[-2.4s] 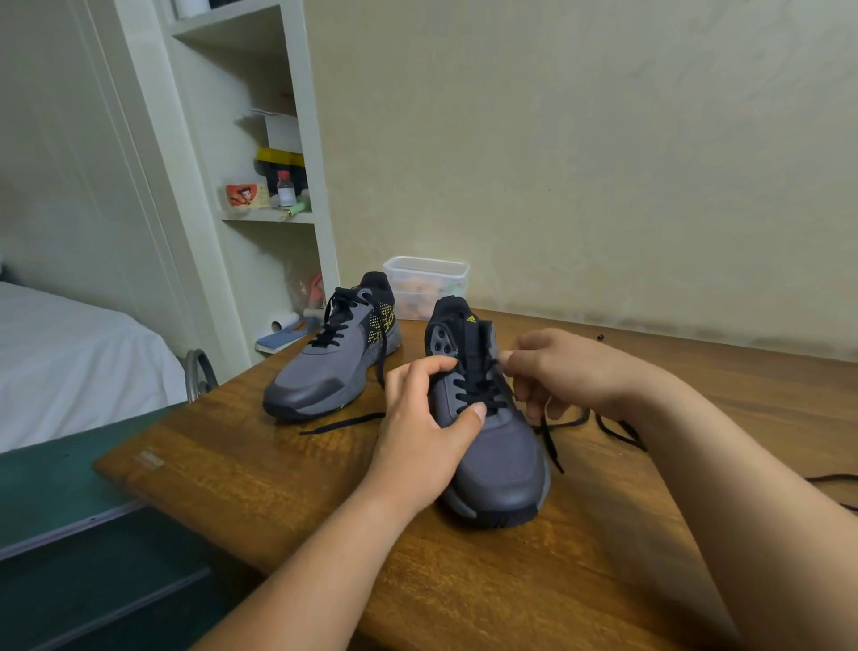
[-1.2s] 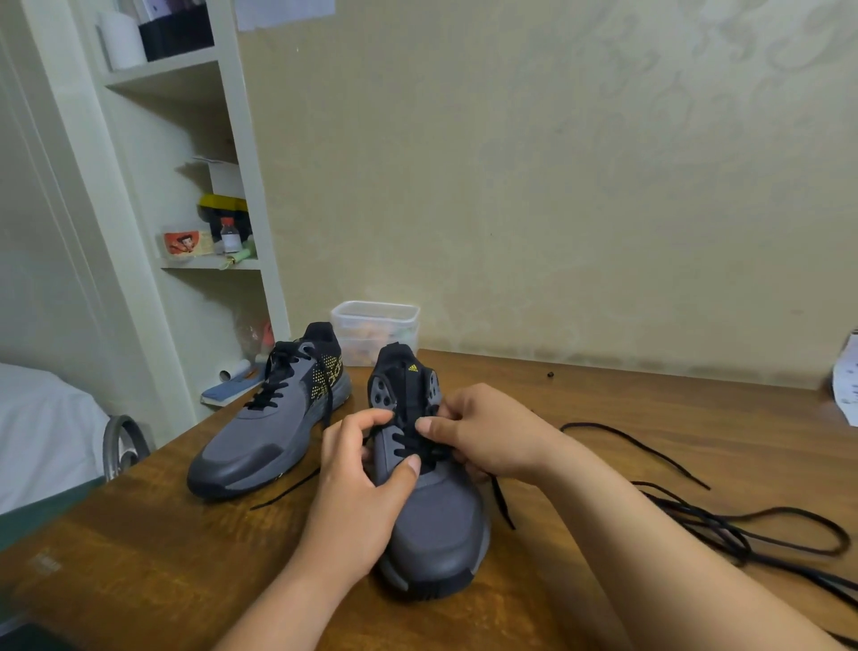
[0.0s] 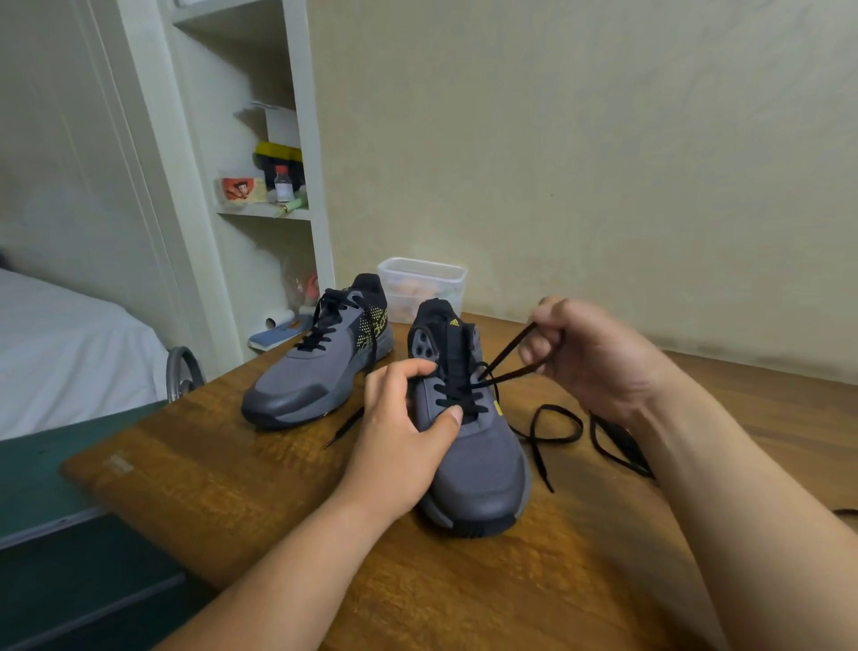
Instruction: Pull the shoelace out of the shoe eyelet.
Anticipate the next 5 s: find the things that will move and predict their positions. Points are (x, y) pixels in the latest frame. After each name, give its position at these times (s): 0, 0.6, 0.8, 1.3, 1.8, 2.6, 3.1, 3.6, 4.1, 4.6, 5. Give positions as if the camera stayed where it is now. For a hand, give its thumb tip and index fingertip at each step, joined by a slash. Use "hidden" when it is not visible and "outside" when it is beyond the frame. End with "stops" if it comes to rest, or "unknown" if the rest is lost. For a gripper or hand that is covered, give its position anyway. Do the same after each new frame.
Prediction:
black shoelace: (503, 376) (496, 400) (508, 387) (508, 385) (488, 397) (451, 401) (449, 400) (467, 401) (449, 401) (440, 395) (448, 400)
left hand: (455, 410)/(436, 367) (456, 411)/(438, 368) (455, 409)/(437, 367) (455, 408)/(435, 366) (457, 410)/(435, 367) (461, 419)/(432, 365) (455, 416)/(433, 361) (449, 405)/(443, 354) (429, 369)/(413, 410) (402, 365)/(400, 377) (444, 366)/(420, 394)
right hand: (524, 327)/(545, 347) (475, 374)/(495, 392) (504, 331)/(510, 343) (498, 329)/(507, 352) (468, 373)/(502, 394) (442, 389)/(457, 395) (439, 396)/(464, 410) (498, 349)/(476, 317) (508, 358)/(477, 336) (501, 363)/(470, 331) (499, 364)/(470, 322)

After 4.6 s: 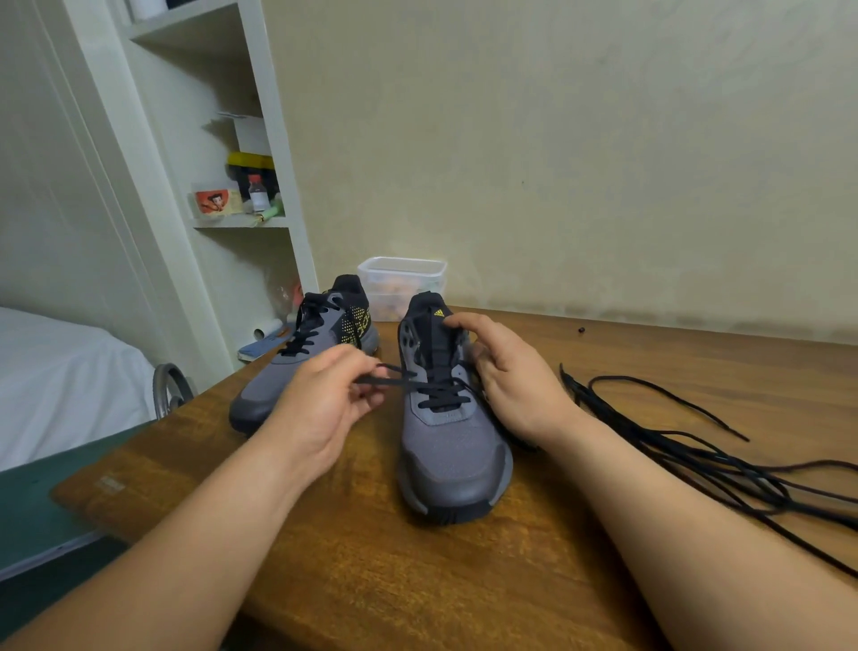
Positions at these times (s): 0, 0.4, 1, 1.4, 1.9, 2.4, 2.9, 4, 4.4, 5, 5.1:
black shoelace: (422, 387) (431, 391) (436, 391) (418, 395) (407, 392) (430, 392) (435, 397) (447, 397) (445, 396) (454, 392) (454, 392)
left hand: (383, 361)/(381, 372) (425, 358)/(404, 387) (427, 369)/(396, 396) (387, 347)/(377, 367) (348, 316)/(350, 327) (421, 357)/(400, 383) (417, 384)/(396, 399) (432, 413)/(406, 380) (427, 411)/(407, 373) stops
right hand: (481, 351)/(448, 322) (479, 352)/(447, 313) (481, 353)/(447, 314) (483, 340)/(449, 314) (489, 332)/(453, 314) (487, 331)/(452, 313) (459, 341)/(476, 353) (461, 384)/(464, 388) (462, 364)/(470, 393) (469, 379)/(494, 394) (472, 370)/(493, 393)

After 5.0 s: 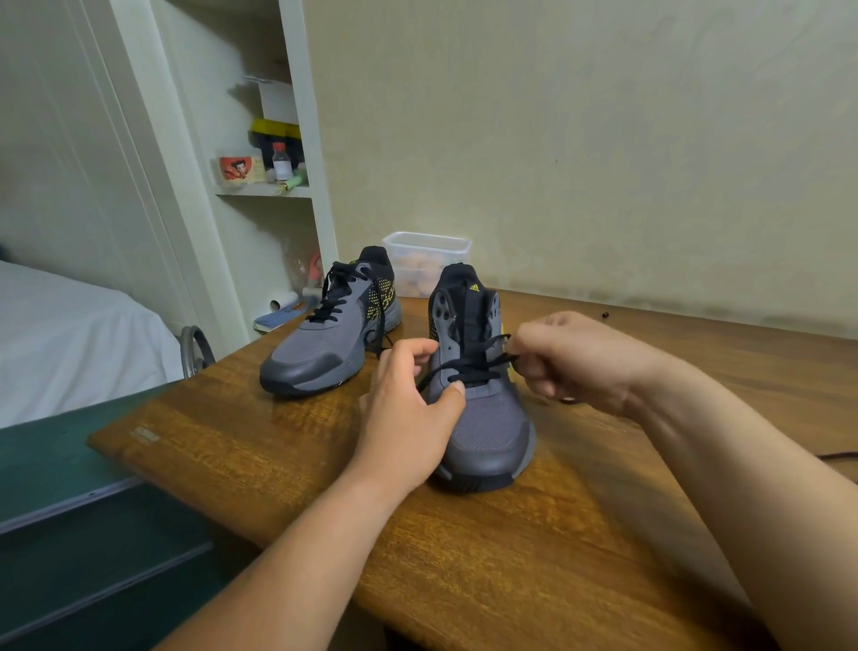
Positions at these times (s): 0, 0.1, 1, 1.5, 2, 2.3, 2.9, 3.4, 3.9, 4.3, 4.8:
black shoelace: (487, 364) (487, 363) (490, 369) (498, 371) (498, 370) (506, 377) (516, 386) (466, 378) (484, 379) (500, 367) (467, 365)
left hand: (458, 382)/(438, 344) (458, 382)/(438, 343) (457, 382)/(436, 344) (457, 380)/(436, 345) (457, 381)/(434, 344) (456, 381)/(433, 344) (456, 380)/(433, 345) (456, 389)/(436, 344) (454, 389)/(439, 345) (446, 371)/(442, 355) (444, 345)/(432, 362)
right hand: (501, 352)/(528, 367) (505, 344)/(527, 366) (490, 349)/(508, 365) (491, 342)/(514, 362) (486, 357)/(513, 373) (507, 324)/(525, 347) (527, 357)/(539, 357) (453, 358)/(465, 364) (457, 359)/(465, 374) (511, 319)/(500, 303) (516, 337)/(479, 324)

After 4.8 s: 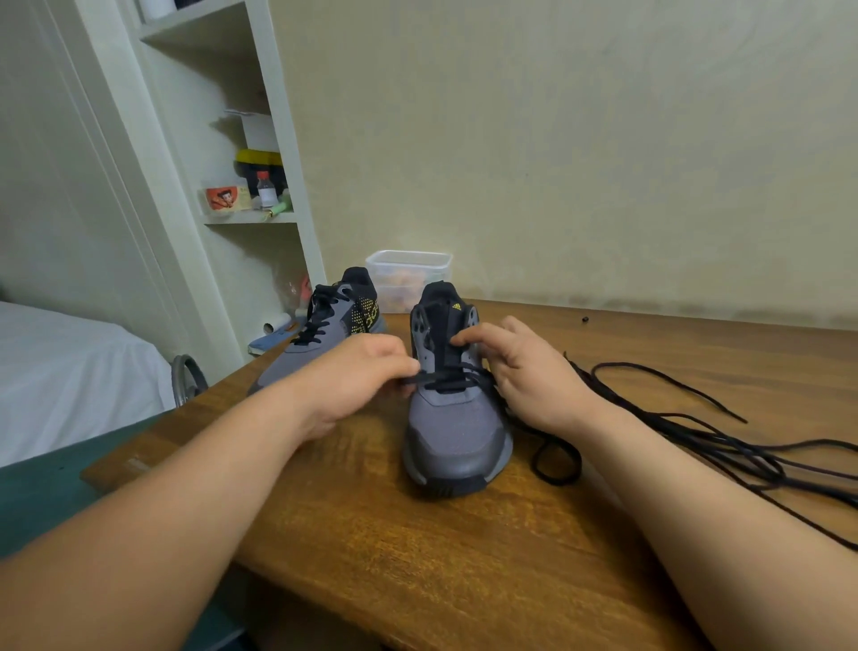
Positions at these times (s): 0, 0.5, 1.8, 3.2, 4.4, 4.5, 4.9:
black shoelace: (442, 378) (447, 376) (421, 382) (453, 378) (485, 398) (479, 404) (480, 389)
left hand: (421, 361)/(408, 378) (434, 357)/(408, 382) (369, 314)/(373, 330) (410, 347)/(409, 349) (444, 413)/(434, 356) (440, 419)/(437, 368) (443, 408)/(438, 377)
right hand: (490, 348)/(454, 337) (485, 352)/(450, 338) (488, 357)/(451, 337) (487, 350)/(491, 355) (478, 371)/(487, 389) (465, 366)/(491, 398) (472, 329)/(494, 347)

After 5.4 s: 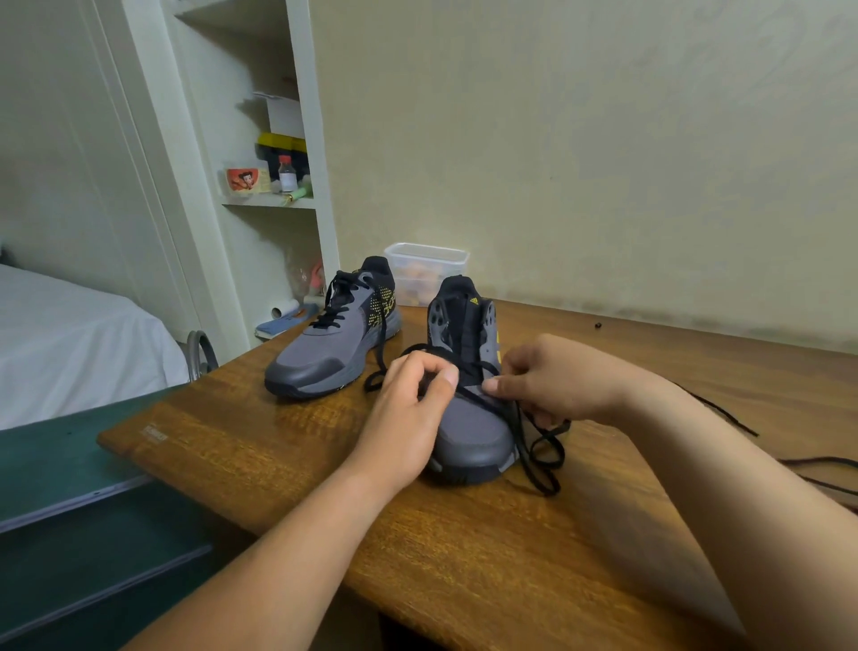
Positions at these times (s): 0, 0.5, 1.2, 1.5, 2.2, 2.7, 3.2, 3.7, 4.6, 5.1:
black shoelace: (503, 405) (504, 412) (468, 414) (492, 418) (478, 416) (492, 422) (487, 421) (490, 422) (454, 413) (453, 413)
left hand: (448, 370)/(457, 375) (469, 368)/(452, 375) (392, 358)/(394, 361) (460, 378)/(424, 390) (418, 354)/(407, 367) (453, 370)/(423, 386) (440, 364)/(414, 386) (439, 362)/(420, 384) (406, 354)/(396, 353) (430, 351)/(414, 348)
right hand: (484, 380)/(520, 398) (481, 386)/(513, 398) (482, 377)/(510, 392) (518, 355)/(522, 374) (490, 369)/(502, 392) (488, 369)/(510, 391) (487, 374)/(510, 400) (487, 378)/(510, 402) (484, 391)/(511, 401) (485, 395)/(515, 403)

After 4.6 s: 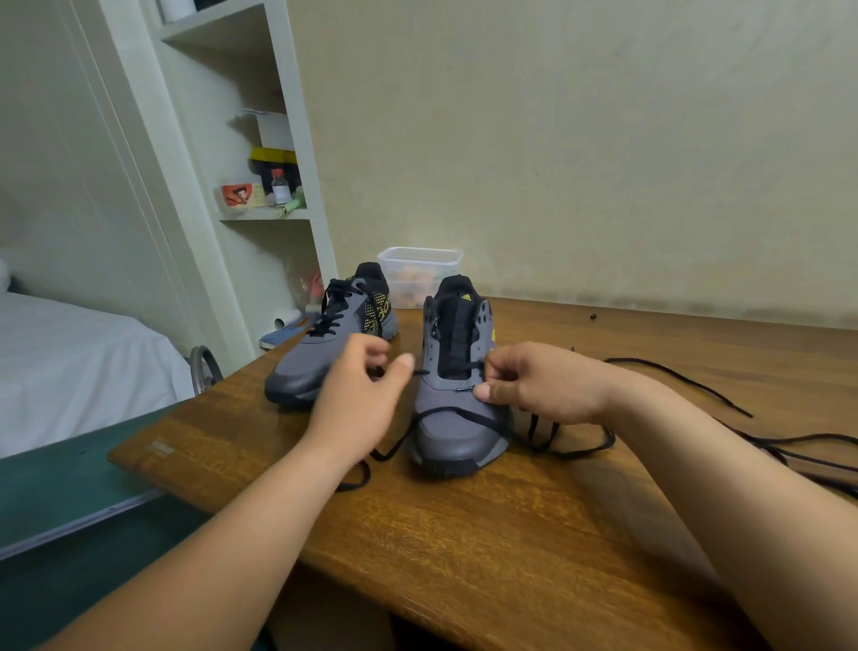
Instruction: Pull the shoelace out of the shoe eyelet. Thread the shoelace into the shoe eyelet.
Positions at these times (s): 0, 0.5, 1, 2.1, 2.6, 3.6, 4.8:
gray sneaker: (457, 381) (457, 383) (456, 382) (451, 391) (451, 391) (440, 355) (464, 319)
gray sneaker: (328, 336) (328, 336) (328, 336) (328, 336) (328, 336) (334, 328) (357, 369)
black shoelace: (449, 411) (450, 411) (446, 411) (339, 325) (238, 316) (186, 419) (186, 419)
left hand: (398, 356)/(389, 356) (422, 352)/(406, 350) (380, 344)/(387, 372) (295, 233)/(303, 262) (302, 314)/(318, 322) (355, 380)/(308, 333) (384, 402)/(346, 376)
right hand: (476, 388)/(502, 396) (477, 391)/(506, 398) (477, 391)/(508, 398) (404, 330)/(414, 353) (282, 241)/(289, 280) (382, 434)/(388, 420) (383, 352)/(389, 375)

